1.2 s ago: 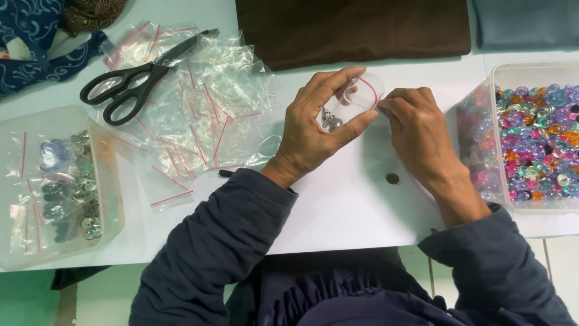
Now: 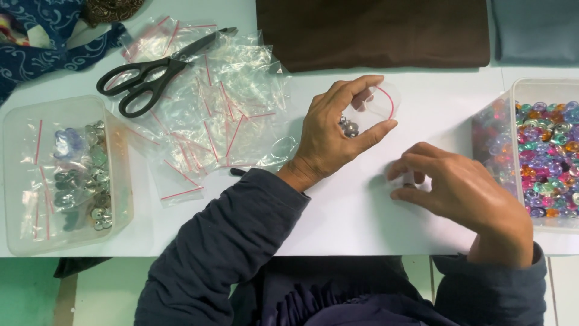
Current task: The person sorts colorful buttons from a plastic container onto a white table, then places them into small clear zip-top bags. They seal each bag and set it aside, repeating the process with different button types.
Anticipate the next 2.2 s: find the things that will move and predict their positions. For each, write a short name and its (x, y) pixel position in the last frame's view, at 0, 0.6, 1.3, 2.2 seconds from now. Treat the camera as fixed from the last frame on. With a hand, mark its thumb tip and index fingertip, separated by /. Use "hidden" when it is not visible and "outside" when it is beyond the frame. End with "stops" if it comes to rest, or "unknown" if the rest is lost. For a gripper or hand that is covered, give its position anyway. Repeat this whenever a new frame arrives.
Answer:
small clear zip-top bag of buttons: (367, 111) (382, 134) (381, 138) (383, 144)
dark round button: (409, 186) (407, 141) hidden hidden
left hand: (393, 126)/(379, 81) (405, 156)/(399, 110) (402, 158)/(393, 135) (402, 161)/(390, 141)
right hand: (394, 195)/(393, 182) (405, 147)/(419, 136) (398, 150)/(400, 141) (408, 143)/(407, 126)

